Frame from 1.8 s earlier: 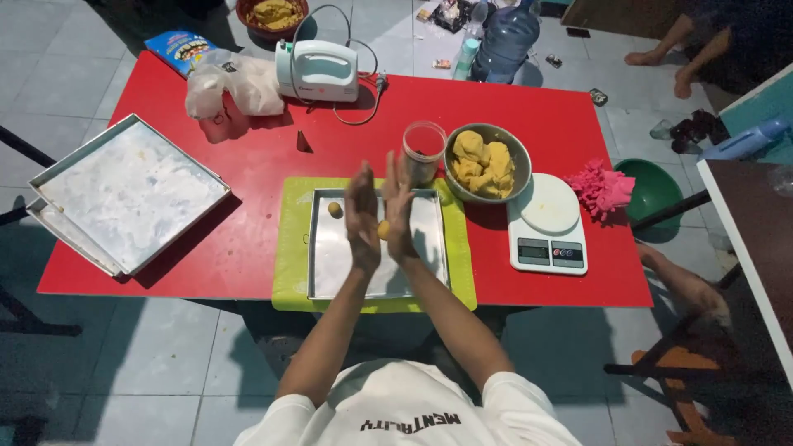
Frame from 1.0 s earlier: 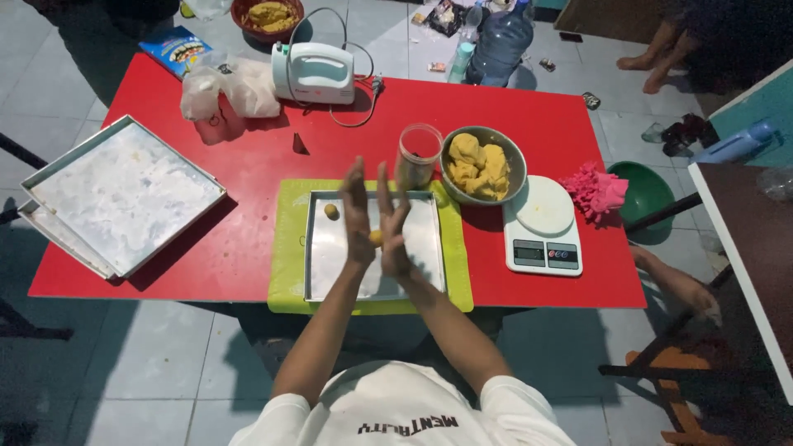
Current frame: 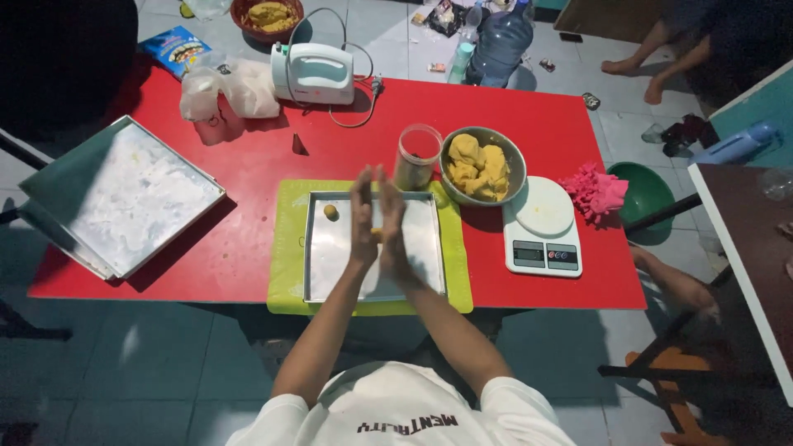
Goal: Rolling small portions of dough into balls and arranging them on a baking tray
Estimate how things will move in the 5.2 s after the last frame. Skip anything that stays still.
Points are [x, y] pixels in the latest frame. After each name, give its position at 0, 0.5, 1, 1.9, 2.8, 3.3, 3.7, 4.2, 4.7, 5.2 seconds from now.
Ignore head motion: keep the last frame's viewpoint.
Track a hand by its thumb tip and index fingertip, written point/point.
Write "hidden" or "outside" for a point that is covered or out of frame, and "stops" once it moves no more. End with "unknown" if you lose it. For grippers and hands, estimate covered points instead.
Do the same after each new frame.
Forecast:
left hand: [361, 215]/[368, 175] [368, 222]/[370, 176] [335, 211]/[351, 170] [361, 216]/[361, 170] unknown
right hand: [385, 254]/[391, 184] [385, 253]/[384, 184] [382, 259]/[375, 188] [403, 233]/[411, 171] [408, 221]/[415, 158] unknown

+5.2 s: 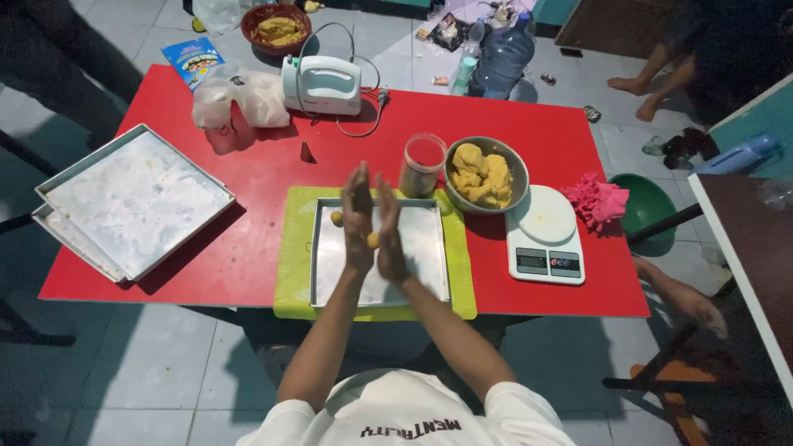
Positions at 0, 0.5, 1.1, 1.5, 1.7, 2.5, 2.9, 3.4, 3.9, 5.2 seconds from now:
small yellow dough ball: [373, 240] [388, 233] [372, 236] [385, 235] [371, 238] [388, 235] [387, 229] [381, 236] [390, 232] [388, 235]
left hand: [359, 216]/[364, 171] [380, 220]/[379, 183] [357, 222]/[363, 173] [363, 226]/[377, 183] unknown

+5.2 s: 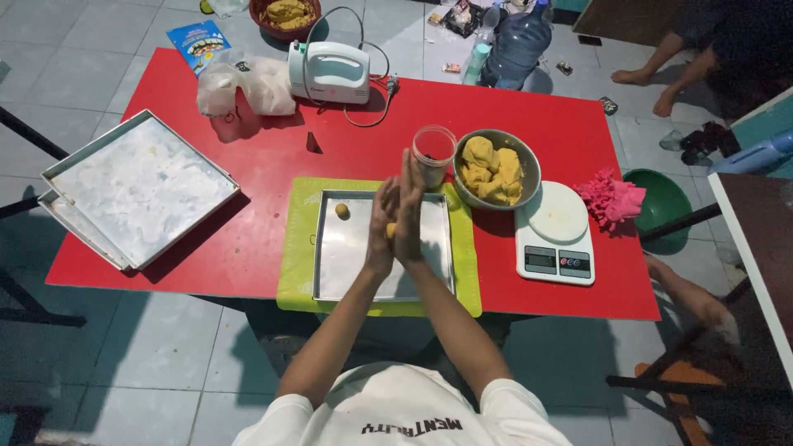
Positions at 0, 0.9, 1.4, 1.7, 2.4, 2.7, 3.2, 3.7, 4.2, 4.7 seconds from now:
right hand: [405, 205]/[414, 157] [398, 205]/[394, 160] [404, 206]/[405, 163] [402, 204]/[405, 158] [401, 208]/[397, 168] [406, 198]/[401, 163] [411, 194]/[407, 156] [400, 205]/[395, 168] [414, 196]/[409, 156] [405, 206]/[399, 167]

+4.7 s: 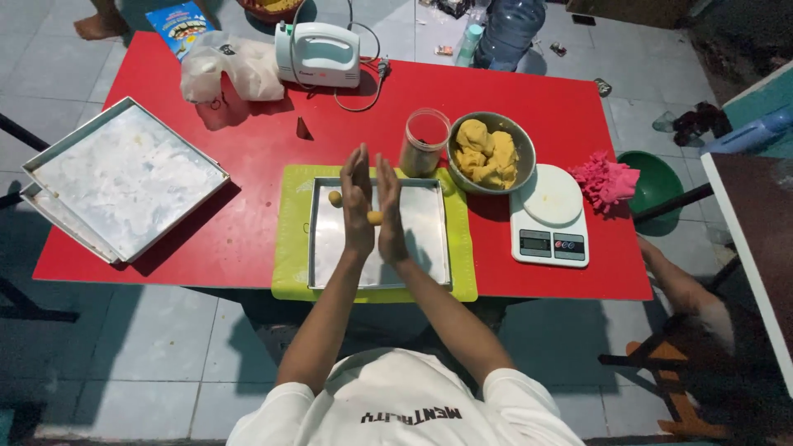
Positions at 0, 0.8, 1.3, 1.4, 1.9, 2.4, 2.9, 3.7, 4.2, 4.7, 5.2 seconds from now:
small yellow dough ball: [374, 217] [384, 217] [379, 219] [380, 220] [388, 216] [374, 223] [375, 224] [357, 195] stops
right hand: [399, 193]/[394, 154] [415, 207]/[410, 147] [400, 192]/[404, 153] [404, 195]/[403, 151] [420, 178]/[409, 140] [423, 176]/[414, 147] [379, 204]/[371, 200] [355, 203]/[350, 188] [357, 203]/[352, 185] [352, 203]/[348, 188] [486, 169]/[489, 148]

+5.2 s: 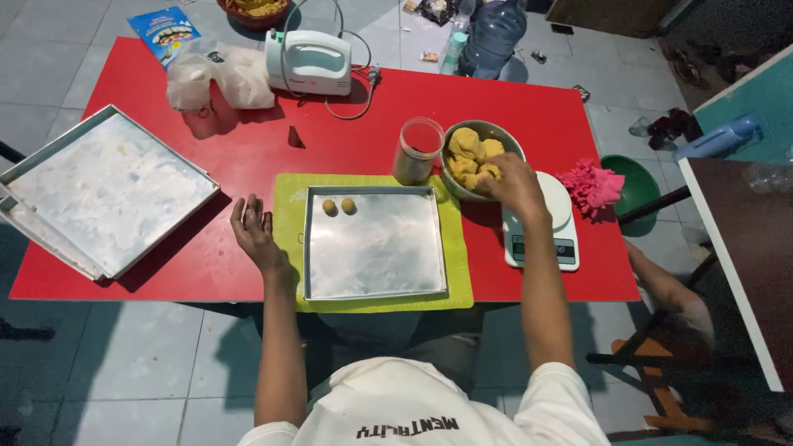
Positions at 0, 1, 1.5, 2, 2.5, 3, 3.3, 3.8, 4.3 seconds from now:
small yellow dough ball: hidden hidden [490, 180] [500, 177] [511, 169] [548, 195] [544, 204] stops
right hand: [479, 179]/[482, 159] [492, 189]/[485, 177] [482, 178]/[487, 173] [496, 189]/[491, 170] [500, 177]/[497, 156] [551, 196]/[556, 183] [558, 200]/[561, 190] [561, 206]/[560, 188] [563, 192]/[566, 184]

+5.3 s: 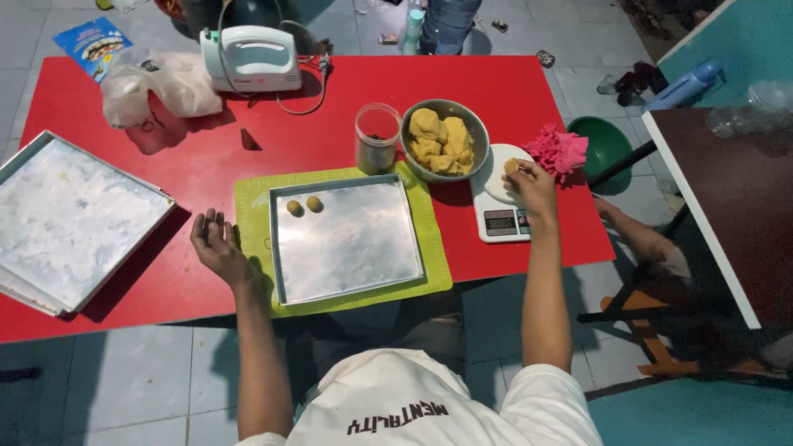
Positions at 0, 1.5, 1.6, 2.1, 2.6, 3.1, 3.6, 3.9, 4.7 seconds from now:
small yellow dough ball: [511, 167] hidden [364, 237] [348, 244] [364, 237] [364, 234] [364, 232] [366, 232] [351, 239]
left hand: [211, 225]/[199, 216] [353, 248]/[332, 171] [379, 265]/[349, 184] [342, 246]/[333, 173] [356, 255]/[349, 184] [338, 234]/[334, 174] [353, 248]/[344, 181] [357, 247]/[346, 180] [347, 227]/[337, 175]
right hand: [509, 172]/[513, 163] [381, 199]/[369, 186] [387, 185]/[375, 171] [383, 203]/[373, 186] [386, 188]/[376, 169] [378, 199]/[371, 176] [389, 180]/[386, 155] [386, 185]/[384, 149] unknown

